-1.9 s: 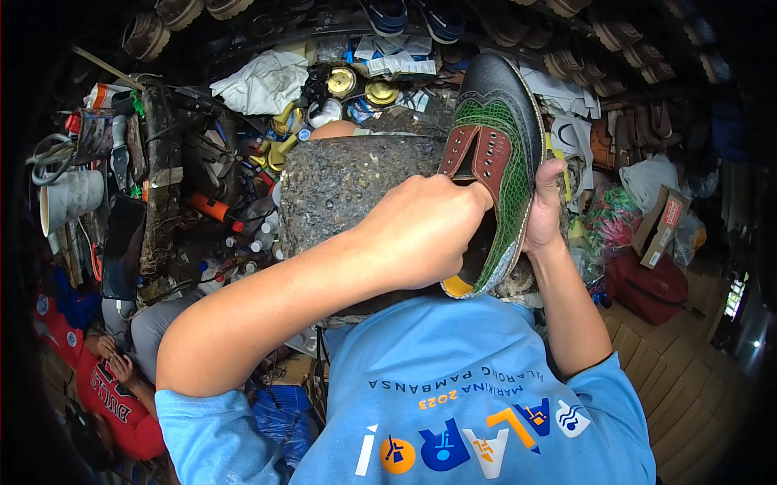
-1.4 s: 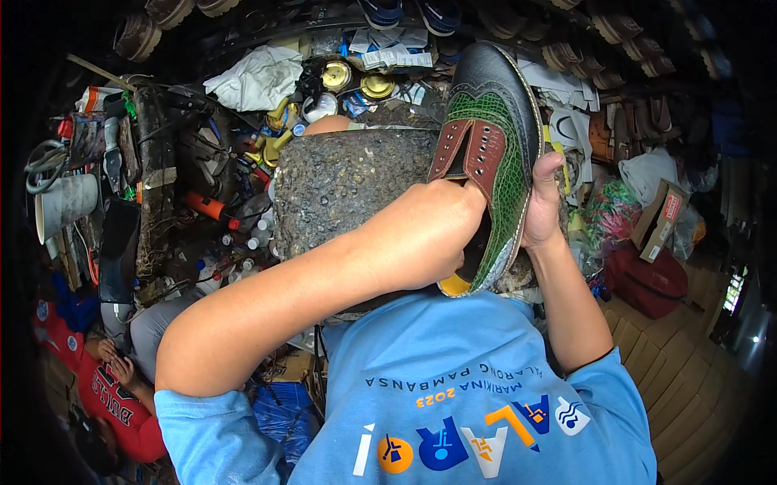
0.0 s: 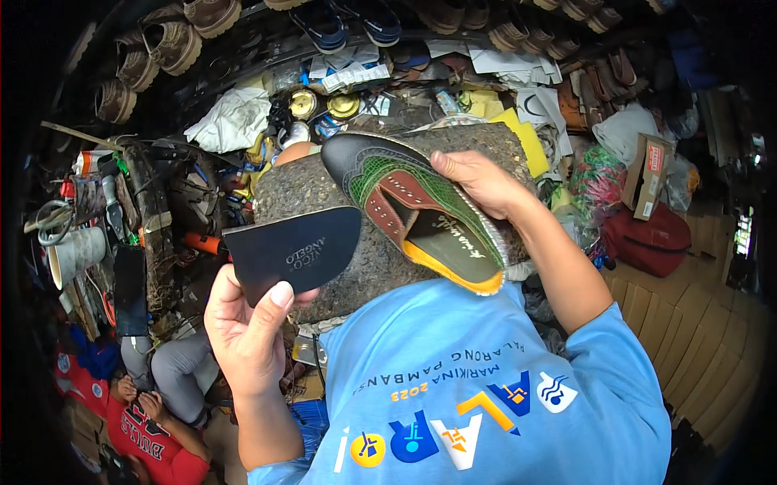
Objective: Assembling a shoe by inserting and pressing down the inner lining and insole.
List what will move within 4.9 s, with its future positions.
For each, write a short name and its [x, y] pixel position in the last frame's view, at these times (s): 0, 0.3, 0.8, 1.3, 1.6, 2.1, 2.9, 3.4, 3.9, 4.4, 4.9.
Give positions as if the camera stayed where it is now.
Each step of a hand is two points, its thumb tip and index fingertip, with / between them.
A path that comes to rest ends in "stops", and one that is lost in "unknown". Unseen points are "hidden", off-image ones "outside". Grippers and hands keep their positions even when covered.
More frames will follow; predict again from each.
green, brown and black leather brogue shoe: [415, 212] [419, 191] [419, 191] [411, 201] [411, 213] [400, 210] [408, 210] [442, 212] [454, 214] [423, 202] [405, 197]
black heel insole with logo: [295, 252] [350, 233] [400, 267] [156, 231] [401, 143] [324, 36] [275, 150] [378, 121] [479, 214] [471, 221] [484, 220]
left hand: [281, 285]/[267, 268] [330, 270]/[315, 248] [382, 307]/[376, 276] [151, 265]/[164, 211] [407, 219]/[403, 144] [321, 88]/[328, 54] [278, 186]/[276, 160] [381, 207]/[362, 145] [437, 221]/[458, 204] [424, 237]/[428, 236] [448, 240]/[445, 241]
right hand: [431, 150]/[415, 177] [500, 221]/[490, 178] [449, 272]/[419, 240] [476, 270]/[490, 246] [493, 254]/[498, 227] [462, 284]/[430, 235] [471, 237]/[447, 209] [517, 251]/[537, 195] [507, 254]/[519, 226] [488, 240]/[501, 207] [490, 245]/[502, 201]

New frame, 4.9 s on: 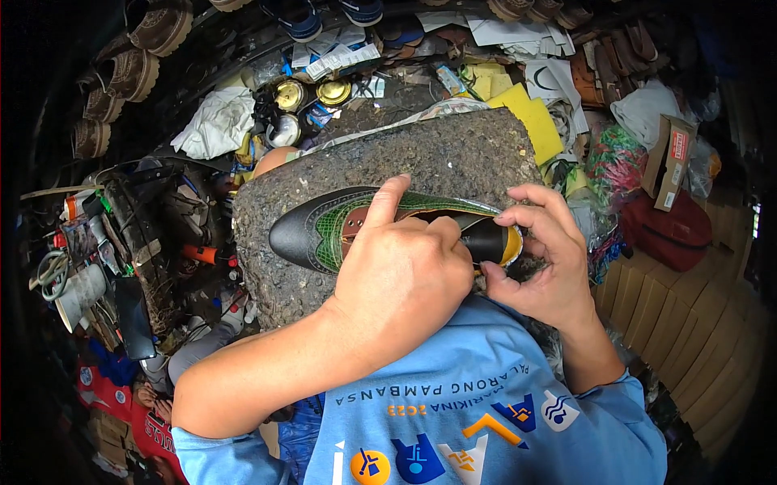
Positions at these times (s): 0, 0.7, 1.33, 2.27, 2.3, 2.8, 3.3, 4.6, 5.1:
green, brown and black leather brogue shoe: [382, 222] [400, 222] [414, 220] [401, 221] [401, 220] [394, 226] [391, 220] [449, 152] [439, 133]
black heel insole with logo: [481, 240] [477, 234] [455, 239] [453, 241] [456, 237] [434, 245] [437, 247] [439, 215] [445, 198]
left hand: [437, 266]/[434, 265] [429, 260]/[438, 236] [432, 259]/[426, 248] [428, 274]/[429, 250] [431, 278]/[436, 253] [412, 293]/[432, 274] [428, 293]/[438, 278] [462, 361]/[443, 254] [496, 236]/[423, 150]
right hand: [488, 266]/[503, 216] [487, 263]/[503, 213] [480, 267]/[479, 241] [481, 258]/[484, 246] [484, 260]/[485, 246] [490, 276]/[446, 229] [491, 284]/[460, 249] [559, 120]/[428, 92] [503, 94]/[413, 99]

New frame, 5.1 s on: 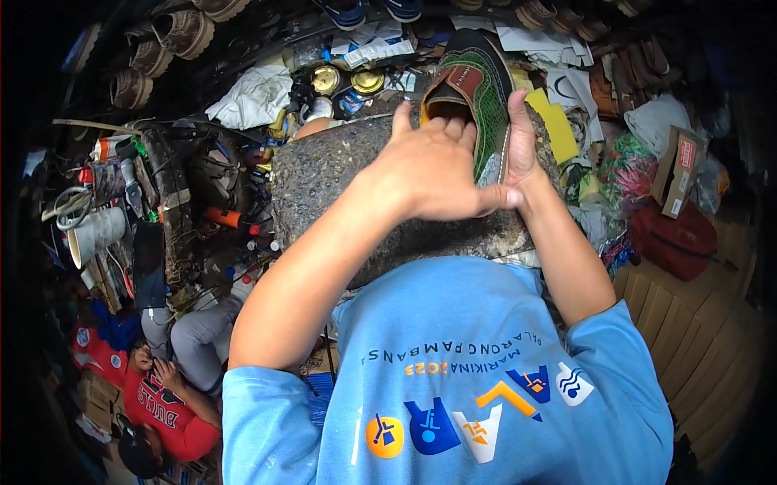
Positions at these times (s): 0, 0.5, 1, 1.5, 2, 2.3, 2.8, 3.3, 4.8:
green, brown and black leather brogue shoe: [471, 112] [482, 109] [487, 108] [492, 109] [466, 108] [462, 109] [461, 104] [470, 117] [485, 104]
black heel insole with logo: [475, 163] [479, 153] [483, 144] [488, 149] hidden hidden hidden [470, 162] hidden
left hand: [516, 202]/[454, 129] [519, 227]/[484, 141] [500, 250]/[482, 180] [509, 246]/[497, 163] [530, 208]/[477, 140] [525, 188]/[452, 145] [515, 201]/[441, 162] [512, 258]/[485, 176] [526, 196]/[494, 149]
right hand: [526, 84]/[448, 84] [555, 98]/[465, 83] [555, 111]/[473, 85] [560, 108]/[471, 85] [534, 99]/[449, 83] [522, 92]/[443, 84] [519, 96]/[439, 88] [547, 112]/[445, 87] [561, 114]/[459, 88]

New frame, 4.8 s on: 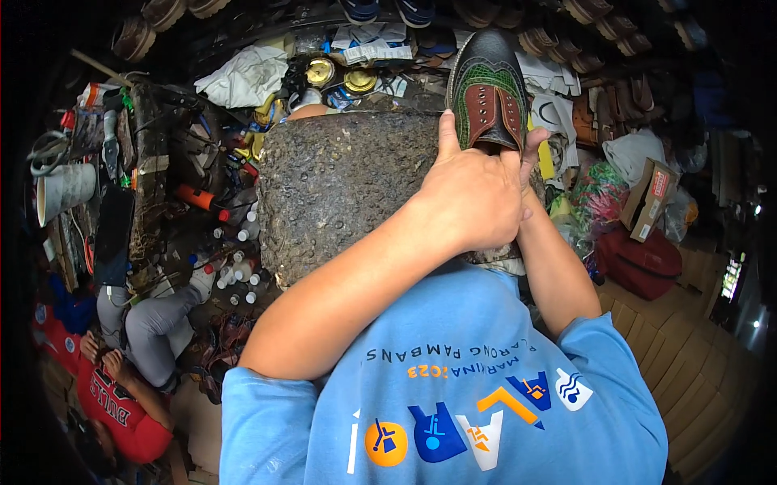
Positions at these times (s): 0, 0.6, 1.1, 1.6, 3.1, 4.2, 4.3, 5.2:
green, brown and black leather brogue shoe: [489, 115] [478, 138] [475, 139] [457, 138] [462, 139] [458, 132] [456, 125] [452, 127]
black heel insole with logo: hidden [467, 193] [465, 194] [445, 190] [451, 197] [453, 168] hidden hidden
left hand: [521, 203]/[496, 156] [444, 265]/[484, 195] [446, 266]/[473, 203] [422, 252]/[449, 227] [404, 259]/[423, 193] [474, 268]/[440, 196] [492, 235]/[443, 163] [504, 203]/[432, 177]
right hand: [560, 133]/[464, 97] [556, 145]/[468, 96] [549, 142]/[461, 99] [509, 114]/[449, 91] [507, 126]/[458, 103] [496, 106]/[450, 94] [491, 102]/[444, 92] [479, 103]/[433, 98]

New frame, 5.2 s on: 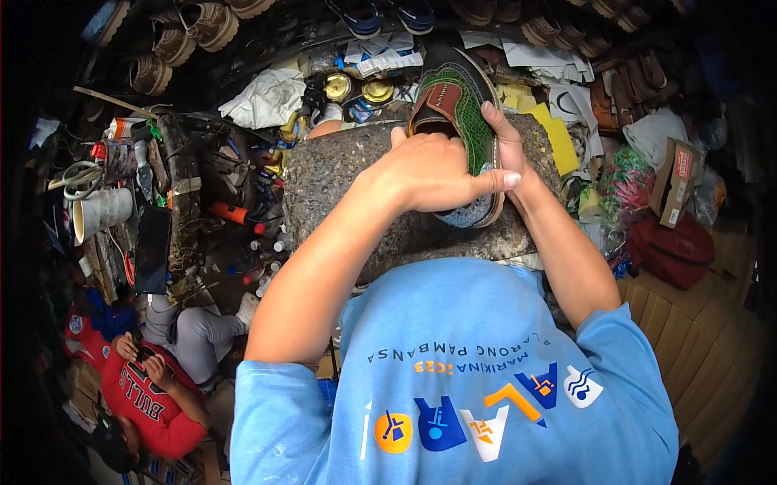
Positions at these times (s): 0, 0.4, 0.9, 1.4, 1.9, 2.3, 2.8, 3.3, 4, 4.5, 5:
green, brown and black leather brogue shoe: [459, 127] [458, 133] [455, 131] [457, 132] [453, 130] [454, 130] [462, 118] [461, 114] [472, 118] [471, 128] [464, 121]
black heel insole with logo: hidden hidden hidden hidden hidden hidden hidden hidden hidden [473, 181] [476, 196]
left hand: [513, 195]/[446, 177] [450, 205]/[446, 177] [450, 166]/[446, 161] [453, 152]/[456, 145] [442, 152]/[446, 144] [402, 184]/[437, 147] [517, 228]/[463, 161] [523, 219]/[478, 147] [498, 246]/[490, 167] [485, 268]/[477, 204] [502, 233]/[480, 166]
right hand: [480, 100]/[438, 101] [477, 100]/[435, 101] [473, 99]/[435, 105] [470, 98]/[434, 104] [461, 98]/[431, 109] [476, 93]/[433, 99] [496, 96]/[442, 104] [498, 101]/[441, 105] [518, 111]/[455, 106] [514, 118]/[448, 109] [510, 116]/[446, 106]

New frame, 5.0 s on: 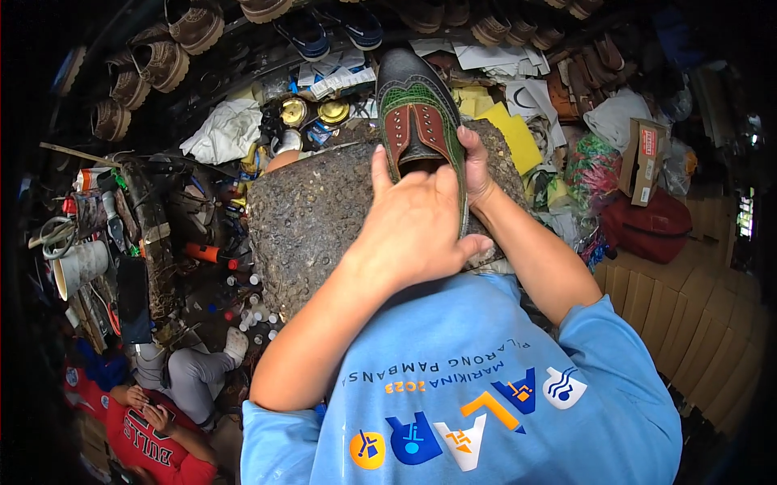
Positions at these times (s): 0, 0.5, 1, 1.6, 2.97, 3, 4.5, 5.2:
green, brown and black leather brogue shoe: [419, 136] [428, 155] [416, 152] [414, 146] [387, 163] [387, 163] [451, 122] [437, 121]
black heel insole with logo: [438, 212] [443, 226] [425, 214] [428, 204] hidden hidden [449, 187] [426, 181]
left hand: [469, 245]/[439, 181] [427, 297]/[434, 227] [440, 283]/[435, 258] [435, 264]/[431, 256] [437, 273]/[452, 264] [439, 272]/[458, 262] [448, 253]/[423, 173] [447, 261]/[427, 200]
right hand: [464, 126]/[400, 122] [483, 145]/[409, 126] [460, 135]/[405, 124] [452, 127]/[389, 129] [408, 197]/[413, 191] [406, 194]/[411, 189] [524, 123]/[431, 106] [510, 111]/[415, 103]

